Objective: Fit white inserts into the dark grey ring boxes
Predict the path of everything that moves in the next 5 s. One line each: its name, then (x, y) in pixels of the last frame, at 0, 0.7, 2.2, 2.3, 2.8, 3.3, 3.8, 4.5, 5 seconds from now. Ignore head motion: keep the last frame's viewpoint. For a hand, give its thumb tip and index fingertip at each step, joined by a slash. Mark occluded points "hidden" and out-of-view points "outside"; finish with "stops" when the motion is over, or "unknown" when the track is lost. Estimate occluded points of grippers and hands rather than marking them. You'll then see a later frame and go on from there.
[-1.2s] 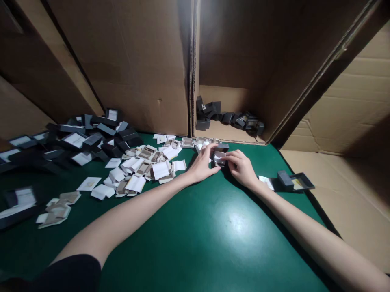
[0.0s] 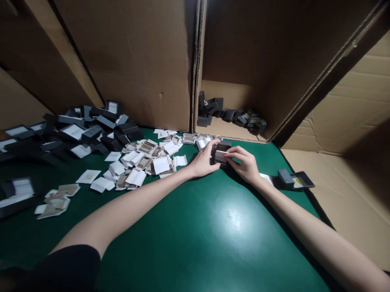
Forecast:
white folded ring insert: hidden hidden hidden hidden hidden hidden hidden (199, 151) (212, 150)
white folded ring insert: hidden hidden hidden hidden hidden (207, 152) (205, 157) (206, 166) (206, 166)
left hand: (219, 165)/(222, 142) (222, 165)/(224, 142) (221, 165)/(223, 142) (221, 165)/(223, 142) (221, 165)/(222, 143) (211, 153)/(213, 137) (200, 153)/(210, 140) (198, 155)/(198, 155) (209, 152)/(219, 143)
right hand: (228, 157)/(224, 158) (232, 157)/(223, 157) (229, 162)/(219, 161) (230, 162)/(219, 161) (232, 160)/(224, 160) (232, 161)/(222, 159) (233, 162)/(223, 164) (233, 162)/(224, 165) (228, 161)/(227, 150)

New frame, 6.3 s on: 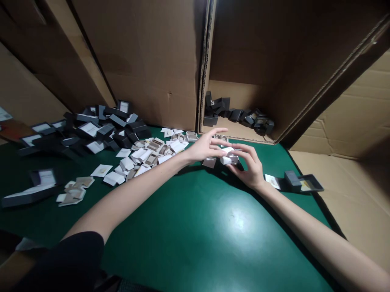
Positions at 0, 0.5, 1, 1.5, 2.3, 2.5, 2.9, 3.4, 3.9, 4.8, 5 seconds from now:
dark grey ring box: (232, 161) (232, 161) (232, 161) (232, 161) (232, 161) (232, 161) (232, 161) (233, 158) (234, 158) (230, 159) (234, 152)
white folded ring insert: (229, 156) (237, 154) (230, 149) (228, 156) (228, 155) (229, 155) (233, 152) (229, 155) (241, 160) (231, 161) (229, 161)
left hand: (227, 155)/(230, 131) (232, 153)/(229, 138) (229, 139)/(234, 146) (233, 146)/(233, 151) (225, 152)/(225, 150) (225, 152)/(225, 150) (232, 163)/(228, 148) (227, 161)/(224, 149) (231, 174)/(234, 145) (226, 169)/(232, 143) (222, 167)/(232, 145)
right hand: (229, 164)/(232, 152) (234, 159)/(240, 149) (239, 159)/(234, 148) (230, 165)/(230, 160) (229, 163)/(230, 150) (230, 162)/(232, 151) (238, 158)/(234, 148) (232, 162)/(228, 149) (245, 166)/(240, 156) (232, 167)/(226, 159) (236, 162)/(228, 160)

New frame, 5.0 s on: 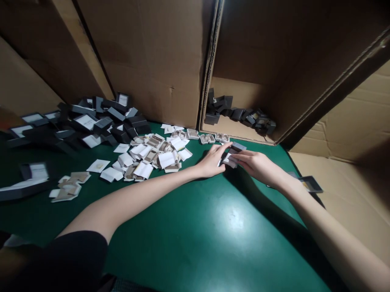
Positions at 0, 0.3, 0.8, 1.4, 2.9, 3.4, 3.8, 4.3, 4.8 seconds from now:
left hand: (223, 166)/(234, 144) (223, 158)/(228, 156) (227, 164)/(228, 162) (228, 162)/(228, 162) (232, 173)/(234, 170) (229, 163)/(225, 159) (230, 162)/(226, 159) stops

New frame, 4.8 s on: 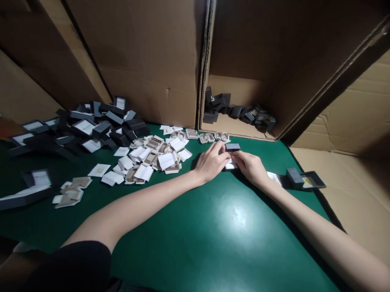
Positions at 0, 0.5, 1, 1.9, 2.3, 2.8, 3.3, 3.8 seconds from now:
left hand: (229, 158)/(228, 159) (229, 161)/(226, 159) (228, 159)/(224, 158) (227, 159)/(226, 160) (229, 162)/(233, 159) (229, 170)/(232, 162) stops
right hand: (234, 157)/(231, 157) (234, 156)/(231, 157) (231, 157)/(232, 158) (232, 155)/(232, 156) (233, 161)/(232, 163) (234, 171)/(230, 157) (241, 172)/(233, 162) (240, 173)/(233, 162)

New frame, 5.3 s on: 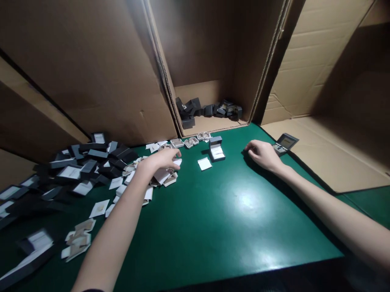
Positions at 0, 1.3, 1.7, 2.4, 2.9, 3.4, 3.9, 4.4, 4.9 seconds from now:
dark grey ring box: (216, 149) (215, 147) (215, 147) (221, 154) (224, 156) (225, 157) (229, 159) (231, 163) (226, 174)
white folded ring insert: (218, 152) (216, 151) (216, 152) (223, 163) (226, 164) (227, 166) (231, 168) (231, 170) (228, 181)
white lid card with gold logo: hidden (234, 156) (236, 148) (232, 154) (232, 153) (228, 156) (232, 155) (234, 157) (227, 168)
left hand: (179, 168)/(180, 158) (216, 166)/(217, 157) (215, 166)/(216, 159) (218, 169)/(222, 165) (219, 170)/(226, 166) (221, 172)/(225, 169) (225, 175)/(231, 169) (227, 172)/(232, 164) (223, 164)/(223, 164)
right hand: (251, 150)/(247, 150) (233, 155)/(232, 154) (238, 149)/(236, 151) (236, 155)/(235, 146) (235, 155)/(235, 150) (237, 157)/(231, 154) (234, 157)/(231, 146) (231, 162)/(231, 154) (225, 171)/(223, 162)

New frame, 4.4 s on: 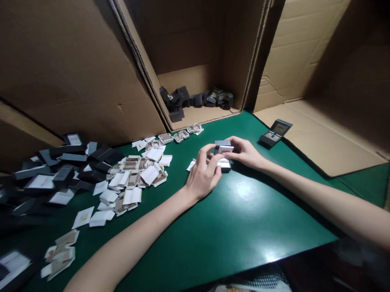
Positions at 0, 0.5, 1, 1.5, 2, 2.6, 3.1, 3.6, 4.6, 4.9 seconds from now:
dark grey ring box: (224, 156) (219, 168) (220, 170) (223, 172) (222, 172) (221, 175) (140, 136) (46, 150) (45, 151) hidden
white folded ring insert: (224, 163) (221, 175) (223, 175) (225, 177) (226, 177) (222, 181) (145, 142) hidden hidden hidden
white lid card with gold logo: (225, 150) (219, 162) (217, 163) (218, 162) (218, 161) hidden hidden hidden hidden hidden
left hand: (219, 167)/(224, 157) (215, 159)/(215, 158) (215, 160)/(215, 160) (216, 163)/(217, 159) (216, 164)/(216, 159) (215, 167)/(218, 161) (131, 132)/(131, 123) (44, 148)/(25, 133) (53, 154)/(22, 134) (44, 139)/(16, 118)
right hand: (223, 155)/(223, 146) (217, 166)/(215, 156) (218, 161)/(219, 160) (220, 161)/(219, 161) (220, 164)/(218, 159) (220, 167)/(223, 164) (218, 175)/(214, 168) (217, 174)/(214, 173) (233, 151)/(229, 148) (255, 131)/(259, 124)

